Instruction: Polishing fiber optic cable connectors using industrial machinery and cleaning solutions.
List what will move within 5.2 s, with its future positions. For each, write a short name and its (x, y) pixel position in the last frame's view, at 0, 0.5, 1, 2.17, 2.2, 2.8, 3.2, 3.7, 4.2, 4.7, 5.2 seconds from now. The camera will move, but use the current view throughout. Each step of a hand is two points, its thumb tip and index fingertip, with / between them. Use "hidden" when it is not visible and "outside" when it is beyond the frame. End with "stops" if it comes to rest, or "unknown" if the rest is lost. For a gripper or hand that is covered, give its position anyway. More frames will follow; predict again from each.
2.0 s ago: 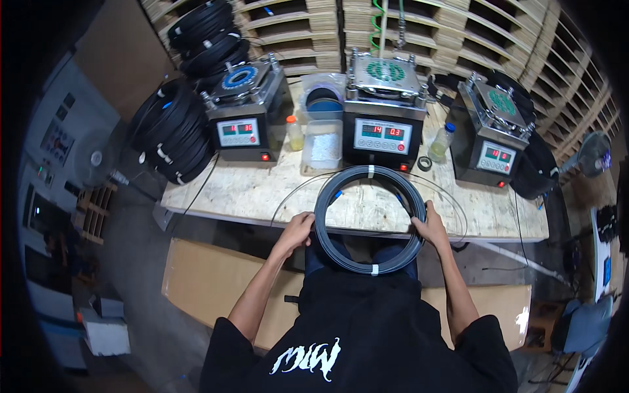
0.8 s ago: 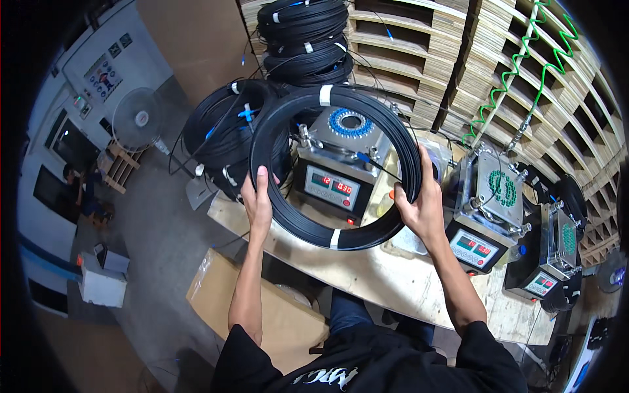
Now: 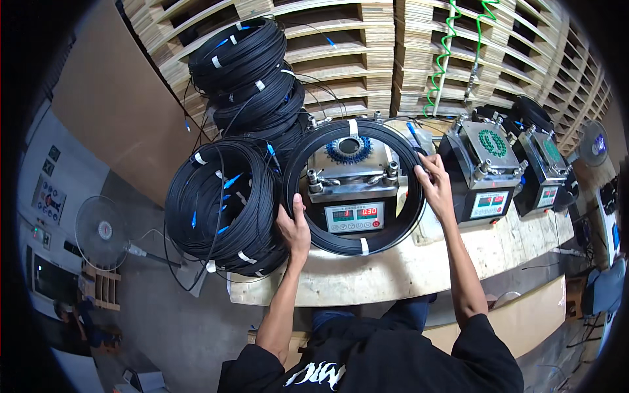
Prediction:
black fiber cable coil with white tape and blue connectors: (354, 187) (352, 196) (357, 201) (351, 188) (351, 188) (352, 192) stops
left hand: (296, 196)/(299, 203) (301, 207)/(286, 202) (251, 192)/(251, 175) (319, 117)/(323, 116) (320, 118)/(323, 116) (327, 128)/(327, 125) (326, 129)/(328, 125) (331, 127)/(331, 123) (338, 130)/(332, 128) (339, 130)/(337, 131) (335, 133)/(330, 131)
right hand: (415, 170)/(416, 155) (411, 169)/(411, 160) (435, 160)/(427, 144) (365, 121)/(360, 116) (365, 123)/(360, 119) (353, 126)/(360, 122) (353, 127)/(359, 126) (358, 124)/(352, 121) (387, 120)/(380, 116) (385, 126)/(381, 123) (374, 123)/(365, 121)

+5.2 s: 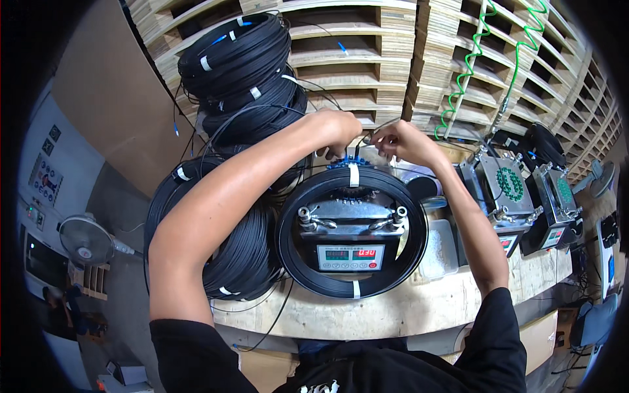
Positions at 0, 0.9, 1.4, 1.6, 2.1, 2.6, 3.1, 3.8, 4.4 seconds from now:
metal clamp lever: hidden hidden (326, 143) (326, 143) (326, 143) (327, 142) (324, 141) (322, 138) (306, 146)
metal clamp lever: (375, 143) (375, 143) (375, 143) (375, 143) (375, 143) (395, 145) (394, 141) stops
left hand: (339, 156)/(334, 154) (355, 138)/(353, 137) (280, 208)/(289, 201) (281, 168)/(289, 161) (326, 129)/(337, 137) (317, 121)/(334, 134) (311, 118)/(333, 132) (310, 122)/(327, 126) (310, 129)/(313, 131)
right hand: (385, 148)/(375, 145) (382, 148)/(375, 142) (430, 207)/(427, 209) (420, 169)/(413, 168) (364, 117)/(356, 139) (394, 132)/(391, 128) (401, 134)/(393, 130) (401, 130)/(392, 135) (402, 137)/(395, 135)

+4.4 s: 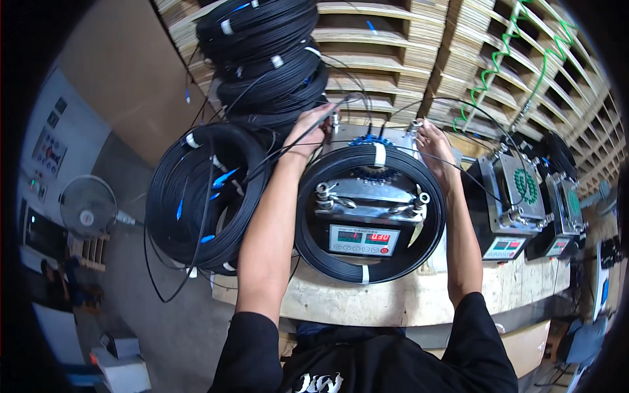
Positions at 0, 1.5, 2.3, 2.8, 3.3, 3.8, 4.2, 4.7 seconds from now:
metal clamp lever: (343, 202) (343, 202) (337, 202) (316, 208) (311, 202) stops
left hand: (331, 105)/(334, 108) (326, 105)/(326, 110) (356, 216)/(340, 208) (322, 209)/(317, 206) (313, 206)/(303, 201) (308, 211)/(302, 206) (314, 215)/(315, 201) (311, 208)/(307, 201)
right hand: (425, 124)/(417, 121) (423, 116)/(420, 125) (408, 219)/(411, 200) (404, 224)/(405, 200) (408, 227)/(406, 203) stops

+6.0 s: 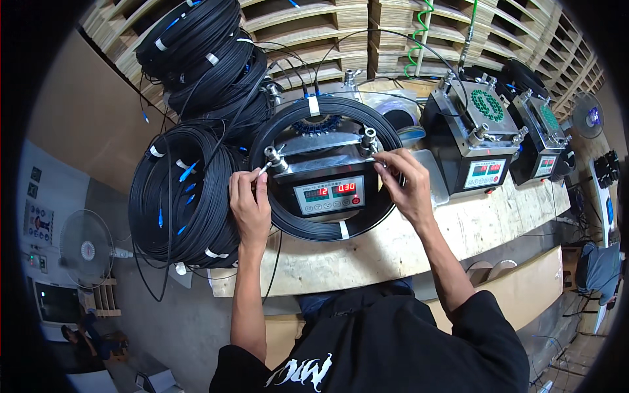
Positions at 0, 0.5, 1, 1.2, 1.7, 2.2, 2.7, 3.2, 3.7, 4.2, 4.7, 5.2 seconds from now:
left hand: (263, 176)/(258, 173) (266, 177)/(261, 174) (268, 175)/(263, 172) (266, 176)/(261, 173) (264, 177)/(259, 174) (265, 176)/(260, 174) (265, 176)/(259, 174) (264, 173)/(257, 172) (264, 176)/(253, 176) (270, 180)/(268, 175) (281, 211)/(283, 204) (272, 208)/(261, 191)
right hand: (379, 167)/(377, 156) (383, 164)/(385, 160) (395, 152)/(396, 152) (394, 149)/(397, 157) (389, 153)/(395, 149) (391, 147)/(397, 149) (392, 147)/(397, 143) (384, 152)/(391, 147) (385, 152)/(394, 151) (385, 150)/(396, 153) (392, 163)/(401, 155) (354, 240)/(358, 227)

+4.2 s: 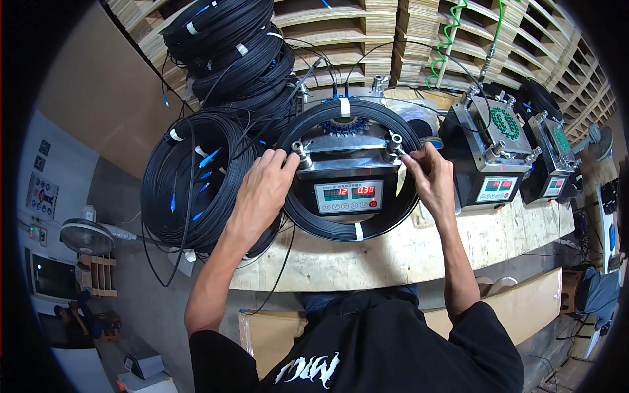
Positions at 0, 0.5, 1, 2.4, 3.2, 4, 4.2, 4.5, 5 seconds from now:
left hand: (291, 175)/(291, 171) (298, 207)/(301, 201) (289, 204)/(280, 186) (217, 40)/(222, 35) (297, 80)/(299, 90) (287, 175)/(276, 167) (291, 169)/(281, 161) (283, 178)/(274, 166) (273, 177)/(271, 159)
right hand: (405, 157)/(415, 161) (411, 170)/(419, 163) (366, 242)/(371, 230) (441, 139)/(433, 139) (386, 70)/(381, 81) (410, 157)/(412, 154) (406, 157)/(412, 155) (418, 155)/(416, 157) (424, 156)/(410, 150)

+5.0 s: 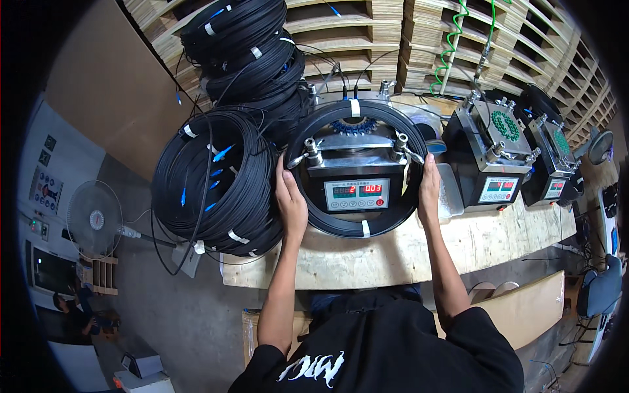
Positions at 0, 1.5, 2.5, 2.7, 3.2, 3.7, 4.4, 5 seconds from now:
left hand: (287, 172)/(285, 156) (288, 108)/(294, 98) (284, 96)/(299, 92) (286, 91)/(300, 91) (285, 95)/(285, 91) (281, 96)/(270, 95) (286, 97)/(271, 95) (289, 98)/(282, 90)
right hand: (430, 157)/(416, 152) (404, 89)/(388, 88) (415, 83)/(402, 83) (413, 83)/(400, 85) (413, 82)/(397, 83) (402, 83)/(392, 82) (401, 84)/(388, 88) (405, 86)/(394, 84)

